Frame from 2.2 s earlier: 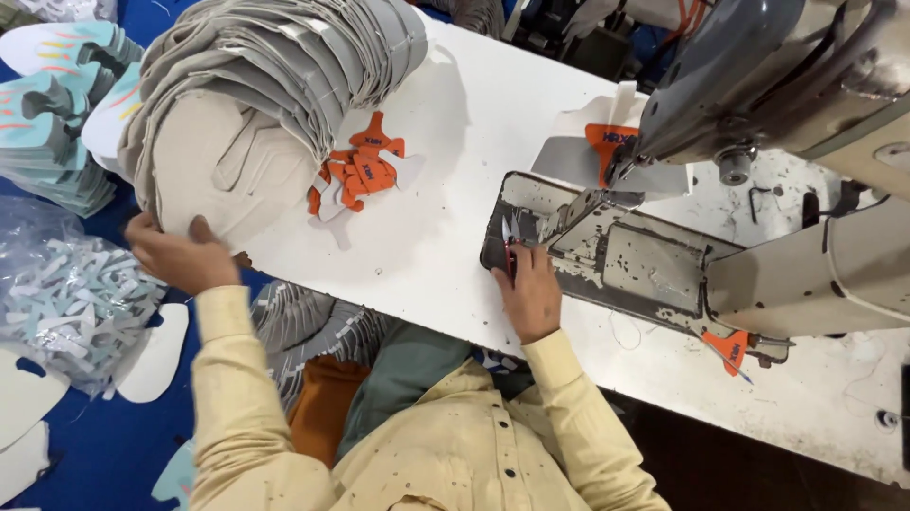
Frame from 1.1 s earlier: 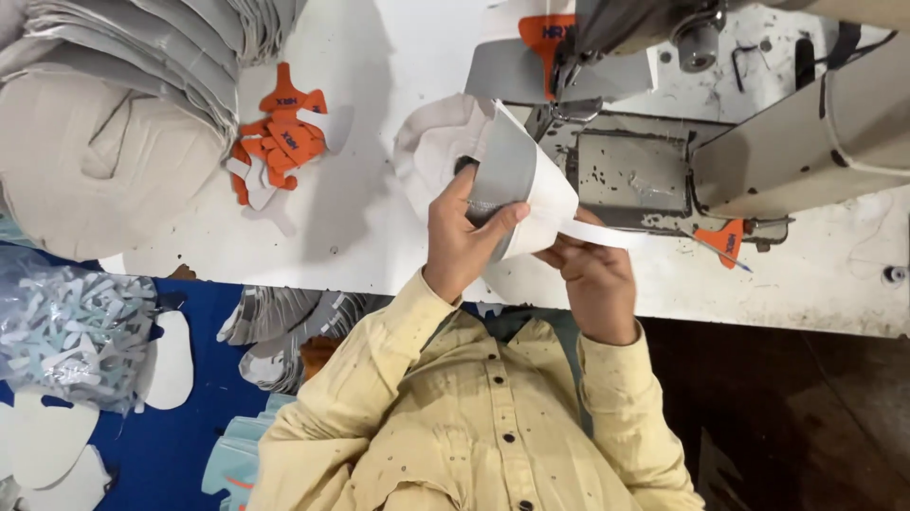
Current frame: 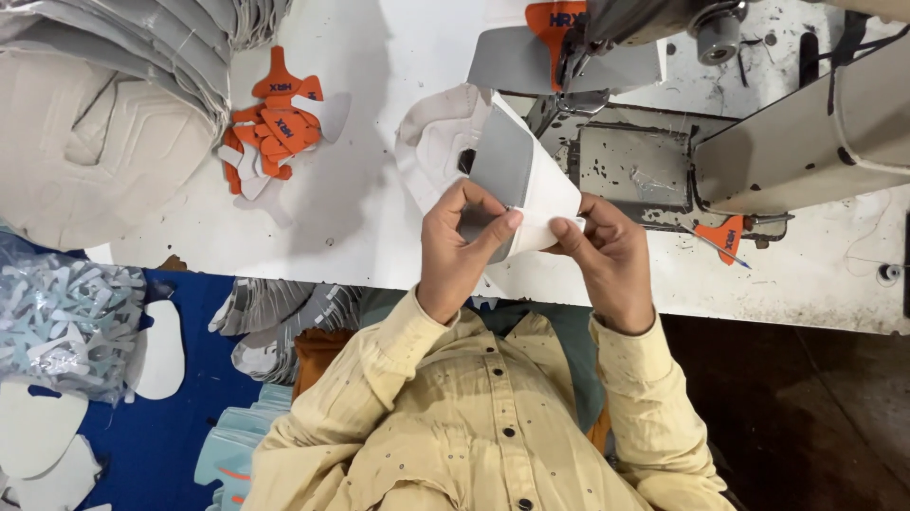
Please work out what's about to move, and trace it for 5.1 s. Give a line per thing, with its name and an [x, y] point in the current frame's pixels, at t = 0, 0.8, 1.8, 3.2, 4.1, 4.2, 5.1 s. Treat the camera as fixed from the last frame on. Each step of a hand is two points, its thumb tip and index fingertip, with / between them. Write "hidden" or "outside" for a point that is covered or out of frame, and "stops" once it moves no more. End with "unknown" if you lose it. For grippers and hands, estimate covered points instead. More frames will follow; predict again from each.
grey and white shoe upper: [491, 170] [483, 176] [488, 182] [487, 169] [482, 168] [483, 172] [563, 270]
orange HRX heel patch: hidden hidden [364, 206] [512, 212] [510, 216] [503, 220] [535, 277]
left hand: [521, 218]/[498, 218] [498, 216]/[477, 208] [366, 210]/[361, 200] [504, 221]/[503, 210] [506, 225]/[493, 218] [500, 226]/[474, 210] [532, 288]/[526, 230]
right hand: [555, 223]/[549, 207] [538, 225]/[546, 214] [543, 214]/[552, 206] [537, 220]/[550, 214] [528, 226]/[542, 216] [522, 228]/[537, 217] [617, 305]/[543, 262]

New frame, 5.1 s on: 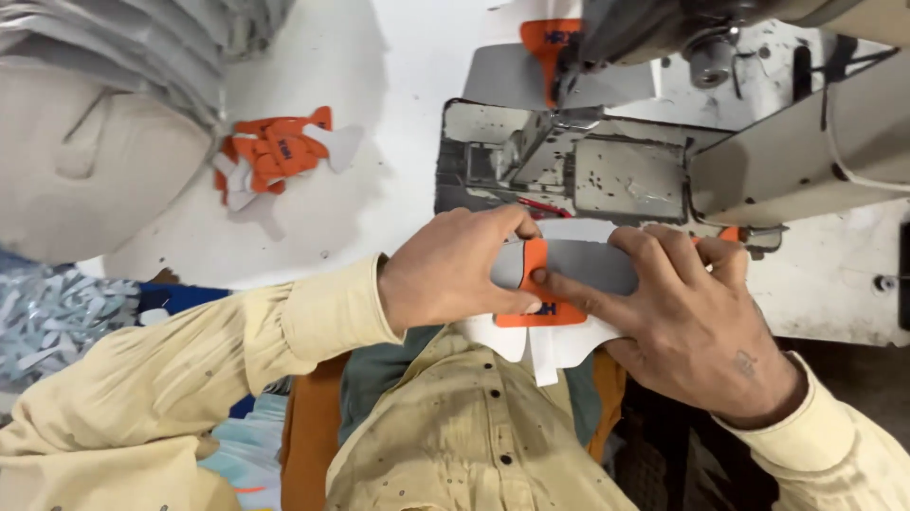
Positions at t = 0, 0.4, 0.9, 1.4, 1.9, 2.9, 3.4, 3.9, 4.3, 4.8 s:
grey and white shoe upper: [566, 288] [562, 169] [564, 133] [565, 128] [550, 125] [536, 114] [518, 104] [516, 112] [543, 132] [536, 127]
orange HRX heel patch: [537, 295] [543, 163] [538, 129] [547, 123] [540, 106] [538, 69] [521, 66] [521, 72] [531, 124] [522, 108]
left hand: [535, 307]/[529, 247] [538, 173]/[524, 98] [533, 136]/[520, 63] [526, 131]/[521, 61] [523, 92]/[535, 17] [520, 72]/[555, 15] [508, 81]/[507, 8] [504, 82]/[503, 17] [528, 145]/[511, 110] [526, 126]/[504, 90]
right hand: [621, 324]/[546, 280] [614, 211]/[563, 149] [614, 173]/[561, 106] [623, 185]/[590, 139] [594, 192]/[574, 128] [590, 155]/[573, 99] [615, 136]/[574, 91] [619, 133]/[595, 91] [624, 54]/[637, 25] [573, 51]/[571, 24]

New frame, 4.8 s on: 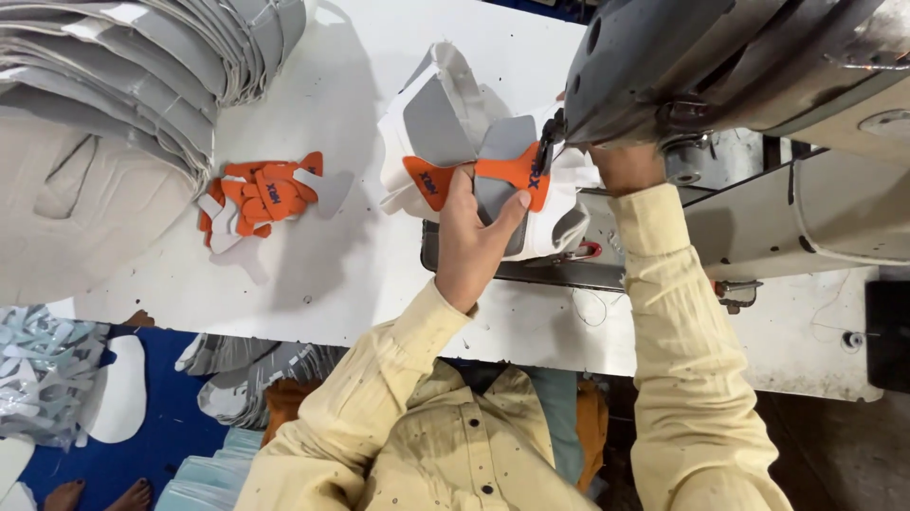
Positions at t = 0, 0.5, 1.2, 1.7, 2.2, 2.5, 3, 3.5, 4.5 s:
grey and white shoe upper with orange patch: [434, 131] [434, 131] [438, 148] [439, 141] [434, 153] [431, 158] [414, 10] hidden hidden
orange HRX heel patch: [522, 172] [532, 168] [532, 168] [532, 168] [532, 168] [532, 168] [532, 168] [533, 155] [520, 140]
red-handled thread snips: [582, 251] [583, 290] [469, 268] [464, 252] [470, 224] [472, 219] [462, 262] [455, 278] [455, 278]
left hand: [527, 193]/[507, 157] [467, 239]/[441, 213] [417, 178]/[402, 171] [411, 175]/[398, 171] [408, 187]/[398, 178] [405, 190]/[397, 180] [414, 116]/[393, 85] [536, 171]/[535, 161] [522, 150]/[515, 137]
right hand: [568, 119]/[567, 95] [571, 283]/[580, 258] [490, 231]/[469, 245] [479, 226]/[457, 239] [483, 205]/[465, 224] [485, 209]/[464, 226] [461, 268]/[463, 243] [539, 258]/[554, 230] [575, 229]/[572, 191]

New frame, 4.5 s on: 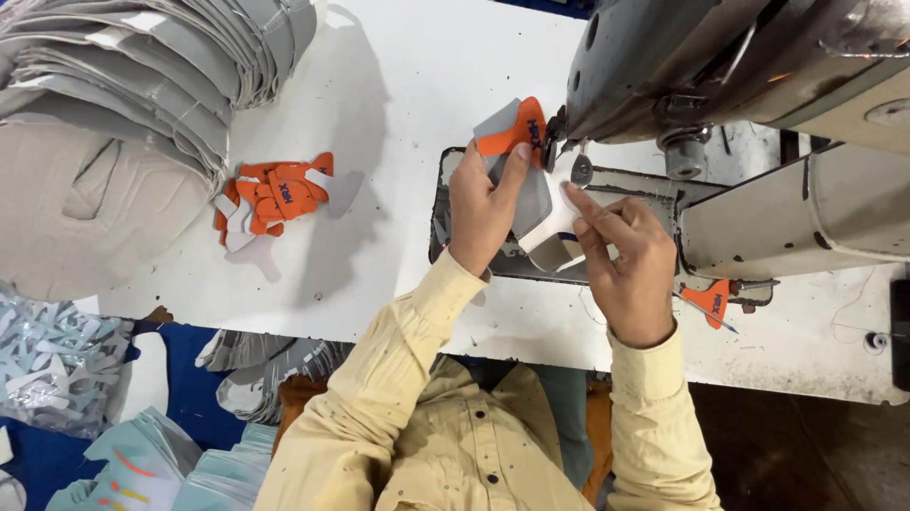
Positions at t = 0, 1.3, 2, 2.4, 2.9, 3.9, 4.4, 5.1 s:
grey and white shoe upper: [533, 192] [535, 194] [547, 165] [561, 146] [552, 148] stops
orange HRX heel patch: [519, 133] [531, 187] [542, 155] [542, 139] [553, 127] stops
grey and white shoe upper: hidden hidden hidden hidden [63, 237] [474, 238] [497, 237] [490, 237]
left hand: [522, 144]/[516, 132] [526, 254]/[525, 205] [530, 208]/[532, 162] [515, 184]/[525, 155] [389, 192]/[345, 153] [514, 278]/[490, 232] [528, 269]/[497, 211] [514, 285]/[500, 284]
right hand: [578, 222]/[573, 182] [590, 180]/[577, 170] [610, 159]/[592, 149] [749, 222]/[754, 205] [723, 369]/[759, 354] [544, 283]/[576, 265] [562, 278]/[571, 249] [551, 290]/[552, 252]

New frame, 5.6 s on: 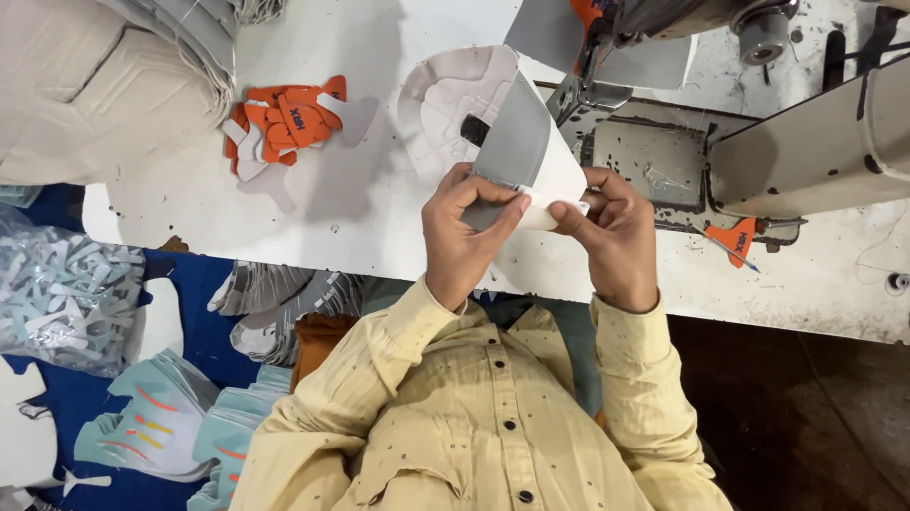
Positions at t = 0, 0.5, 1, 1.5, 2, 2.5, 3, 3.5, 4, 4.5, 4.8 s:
grey and white shoe upper: [500, 142] [487, 137] [471, 150] [499, 145] [503, 130] [499, 129] [495, 131] [498, 145] [460, 159] [538, 247] [585, 202]
orange HRX heel patch: hidden hidden [311, 92] [460, 201] [524, 177] [527, 176] [526, 178] [530, 189] [499, 205] [526, 273] [559, 212]
left hand: [525, 200]/[513, 198] [522, 187]/[494, 186] [351, 125]/[342, 101] [459, 210]/[458, 181] [516, 176]/[507, 165] [522, 173]/[511, 163] [521, 178]/[512, 169] [513, 196]/[476, 156] [499, 206]/[489, 187] [524, 275]/[525, 211] [558, 223]/[553, 151]
right hand: [553, 206]/[561, 176] [541, 196]/[558, 171] [543, 187]/[560, 160] [550, 183]/[565, 157] [549, 179]/[566, 151] [552, 183]/[566, 152] [551, 186]/[566, 153] [547, 193]/[564, 165] [539, 218]/[549, 190] [607, 291]/[541, 253] [630, 254]/[580, 191]

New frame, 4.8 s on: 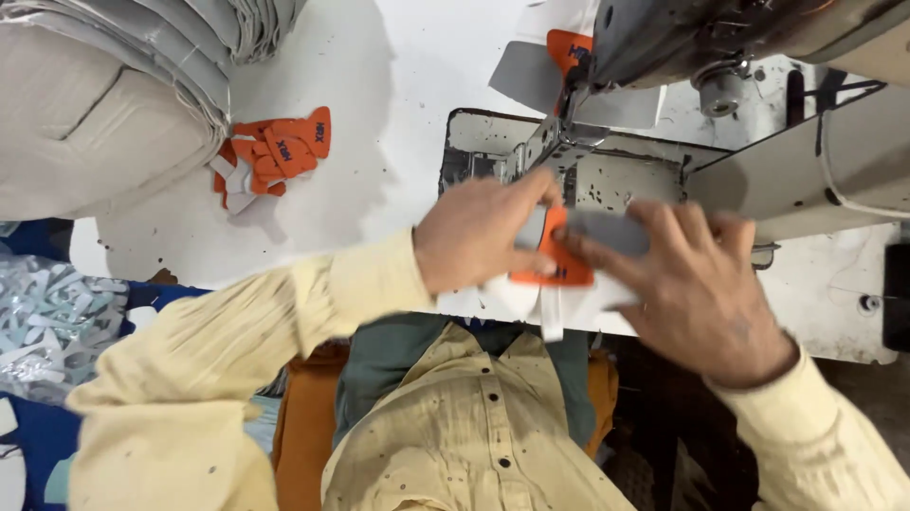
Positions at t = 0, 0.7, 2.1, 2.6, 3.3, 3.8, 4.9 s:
grey and white shoe upper: [576, 263] [563, 169] [571, 161] [569, 149] [557, 130] [549, 125] [535, 125]
orange HRX heel patch: [553, 258] [552, 161] [558, 153] [556, 138] [547, 102] [547, 97] [530, 88]
left hand: [552, 270]/[546, 201] [550, 169]/[535, 103] [539, 154]/[537, 88] [537, 132]/[540, 67] [534, 91]/[575, 33] [542, 84]/[606, 38] [516, 91]/[519, 32]
right hand: [623, 299]/[573, 240] [635, 198]/[571, 135] [624, 209]/[595, 157] [628, 190]/[596, 143] [581, 195]/[575, 128] [557, 190]/[567, 127] [627, 149]/[585, 105]

